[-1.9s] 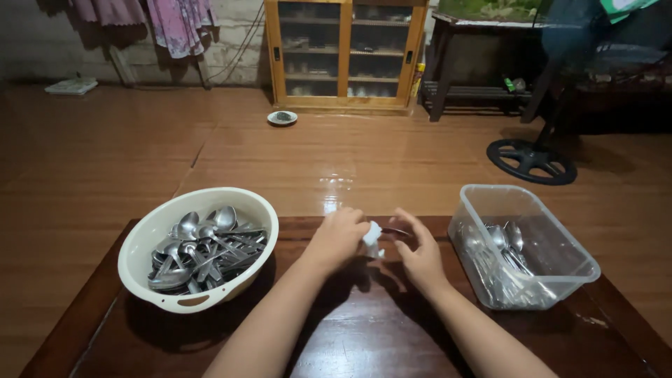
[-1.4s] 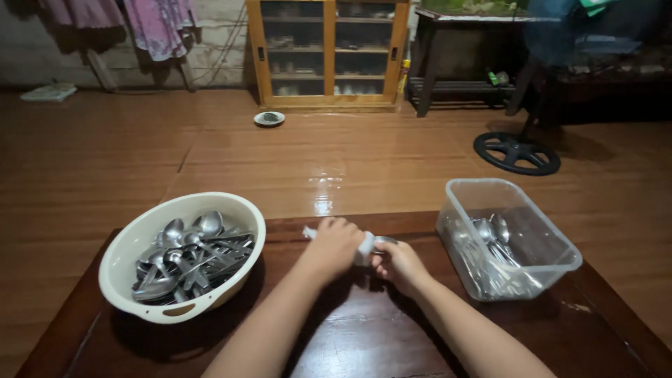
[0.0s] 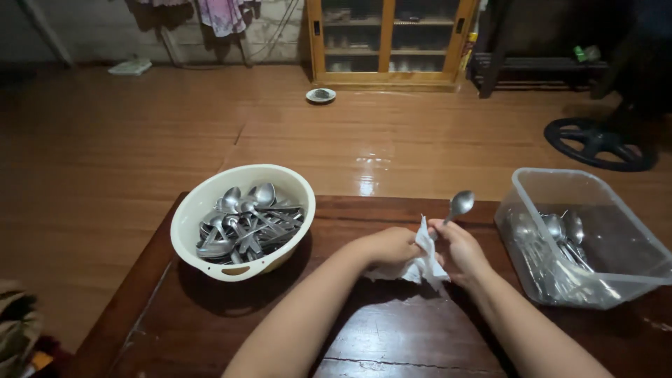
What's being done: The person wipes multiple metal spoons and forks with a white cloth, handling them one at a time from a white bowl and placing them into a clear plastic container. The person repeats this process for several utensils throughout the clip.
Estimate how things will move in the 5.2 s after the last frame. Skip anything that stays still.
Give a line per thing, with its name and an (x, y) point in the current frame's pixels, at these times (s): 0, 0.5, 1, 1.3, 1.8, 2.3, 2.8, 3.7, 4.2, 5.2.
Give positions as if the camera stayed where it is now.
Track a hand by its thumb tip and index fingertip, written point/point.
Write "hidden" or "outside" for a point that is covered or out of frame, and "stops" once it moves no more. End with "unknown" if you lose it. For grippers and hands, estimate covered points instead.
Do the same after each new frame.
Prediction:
white cloth: (424, 260) (420, 212) (392, 205) (388, 205) (398, 215) (417, 216) (430, 231) (431, 217) (542, 232) hidden
metal spoon: (448, 218) (419, 208) (408, 223) (406, 222) (410, 226) (423, 219) (442, 226) (539, 161) (554, 253) hidden
left hand: (423, 253)/(420, 256) (425, 229)/(426, 214) (397, 200)/(389, 193) (394, 202)/(385, 202) (396, 193)/(390, 205) (422, 222)/(422, 220) (436, 237)/(431, 238) (427, 228)/(436, 215) (523, 233)/(540, 221) (253, 200)/(250, 199)
right hand: (439, 222)/(431, 223) (427, 239)/(421, 224) (415, 239)/(405, 229) (415, 240)/(406, 231) (422, 233)/(408, 227) (437, 228)/(420, 216) (439, 224)/(438, 227) (515, 170)/(516, 160) (551, 242)/(546, 232) (353, 200)/(346, 190)

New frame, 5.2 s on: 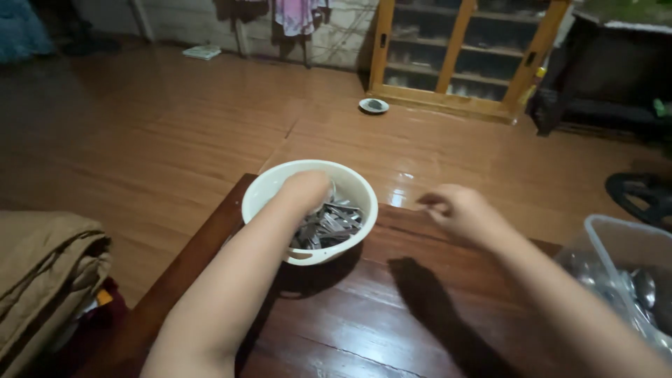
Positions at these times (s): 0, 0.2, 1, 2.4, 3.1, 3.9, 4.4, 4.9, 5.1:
white cloth: hidden hidden hidden (482, 244) (480, 241) (465, 228) (480, 239) (432, 224) (428, 206)
metal spoon: hidden hidden (478, 229) (472, 239) (472, 259) (472, 245) (478, 248) (463, 246) (479, 239)
left hand: (326, 196)/(322, 193) (316, 199)/(315, 200) (473, 220)/(477, 218) (475, 252)/(483, 244) (475, 242)/(475, 241) (457, 227)/(466, 224) (480, 237)/(477, 232) (429, 214)/(432, 217) (419, 199)/(421, 198)
right hand: (433, 215)/(426, 204) (364, 224)/(360, 215) (477, 244)/(469, 234) (478, 264)/(468, 260) (475, 267)/(463, 248) (482, 266)/(471, 248) (481, 266)/(475, 249) (478, 268)/(467, 250) (490, 256)/(477, 242)

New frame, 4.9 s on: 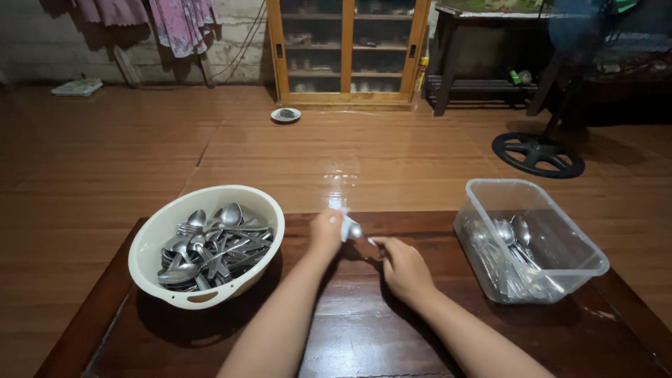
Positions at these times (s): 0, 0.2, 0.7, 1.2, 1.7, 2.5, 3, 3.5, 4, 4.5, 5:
white cloth: (343, 224) (331, 209) (355, 210) (362, 212) (363, 215) (379, 233) (359, 240) (370, 244) (382, 240) (361, 215) (377, 228)
metal spoon: (369, 239) (381, 229) (374, 239) (374, 236) (371, 233) (388, 228) (388, 238) (390, 239) (395, 223) (388, 235) (380, 245)
left hand: (338, 215)/(342, 217) (321, 204)/(324, 203) (349, 209)/(357, 198) (367, 228)/(366, 215) (377, 216)/(375, 226) (388, 240)/(384, 247) (359, 250)/(359, 251) (362, 252)/(358, 251) (381, 244)/(383, 253) (364, 224)/(361, 202) (371, 238)/(377, 222)
right hand: (386, 256)/(373, 242) (393, 242)/(380, 232) (384, 246)/(373, 239) (383, 245)/(371, 237) (383, 246)/(373, 238) (398, 227)/(389, 225) (413, 234)/(409, 228) (415, 226)/(412, 227) (379, 258)/(386, 235) (393, 240)/(382, 242) (386, 248)/(375, 249)

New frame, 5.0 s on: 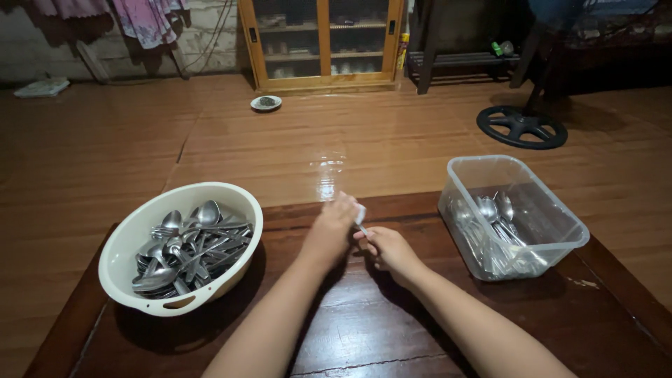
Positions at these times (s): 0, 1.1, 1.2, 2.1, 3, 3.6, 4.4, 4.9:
white cloth: (358, 213) (354, 216) (352, 216) (333, 205) (337, 203) (363, 225) (372, 224) (484, 212)
metal spoon: (362, 230) (355, 226) (353, 228) (350, 225) (354, 231) (364, 216) (493, 177) (484, 212)
left hand: (353, 223)/(359, 208) (346, 213)/(352, 208) (348, 220)/(350, 209) (341, 212)/(336, 196) (329, 208)/(337, 198) (359, 213)/(364, 213) (366, 233)/(374, 217) (476, 210)/(484, 208)
right hand: (368, 233)/(358, 234) (365, 232)/(355, 235) (361, 236)/(351, 241) (363, 236)/(353, 230) (365, 237)/(356, 233) (367, 231)/(371, 216) (487, 189)/(488, 178) (485, 235)/(487, 228)

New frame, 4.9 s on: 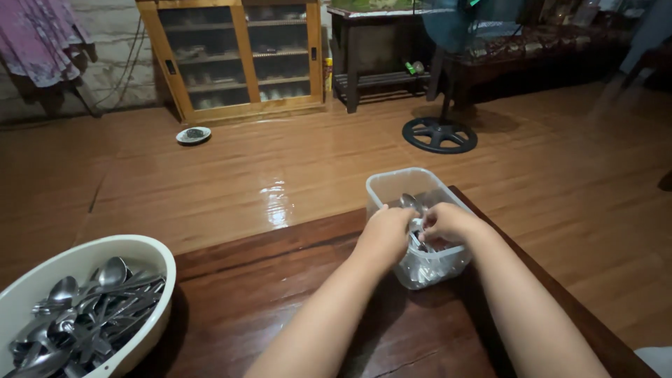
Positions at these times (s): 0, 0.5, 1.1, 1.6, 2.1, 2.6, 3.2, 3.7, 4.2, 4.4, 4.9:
white cloth: (415, 226) (418, 231) hidden hidden (69, 262) (69, 250) (257, 242) (257, 244) (268, 247) (248, 240) (278, 251)
metal fork: hidden hidden hidden hidden (116, 274) (259, 254) (290, 268) (284, 270) (288, 266) (285, 267) (296, 269)
left hand: (407, 225)/(415, 221) (406, 226)/(419, 224) (110, 262)/(105, 260) (91, 298)/(95, 289) (60, 281)/(73, 255) (71, 264)/(72, 235) (249, 249)/(244, 234) (253, 259)/(254, 244) (275, 268)/(282, 254) (253, 246)/(259, 243) (273, 262)/(282, 251)
right hand: (423, 246)/(425, 238) (431, 234)/(431, 229) (313, 220)/(312, 213) (136, 298)/(140, 286) (138, 284)/(135, 272) (275, 272)/(265, 264) (298, 273)/(288, 272) (301, 286)/(281, 277) (302, 273)/(284, 267) (298, 274)/(280, 272) (306, 274)/(292, 264)

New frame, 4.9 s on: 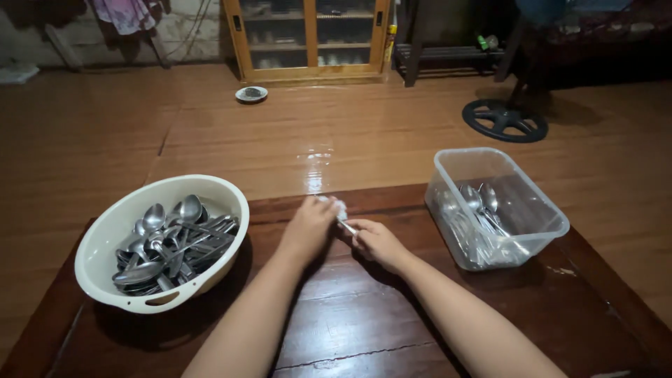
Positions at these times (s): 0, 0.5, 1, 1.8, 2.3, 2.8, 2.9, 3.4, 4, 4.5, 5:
white cloth: (336, 208) (324, 196) (302, 181) (343, 198) (303, 196) (339, 202) (335, 192) (324, 191) (325, 226) (319, 232) (314, 235)
metal fork: (349, 228) (343, 219) (336, 208) (353, 216) (344, 199) (329, 210) (333, 198) (347, 205) (341, 213) stops
left hand: (330, 217)/(339, 209) (316, 206)/(323, 195) (293, 193)/(300, 177) (323, 208)/(338, 197) (294, 198)/(293, 196) (330, 209)/(335, 208) (326, 208)/(329, 206) (310, 210)/(310, 192) (317, 212)/(316, 215) (319, 203)/(308, 214) (308, 202)/(299, 215)
right hand: (357, 234)/(343, 223) (358, 231)/(343, 217) (353, 231)/(345, 217) (354, 225)/(355, 220) (359, 218)/(353, 212) (335, 245)/(325, 232) (339, 226)/(332, 219) (374, 209)/(370, 199) (367, 209)/(360, 199) (365, 211)/(361, 203) (375, 209)/(372, 201)

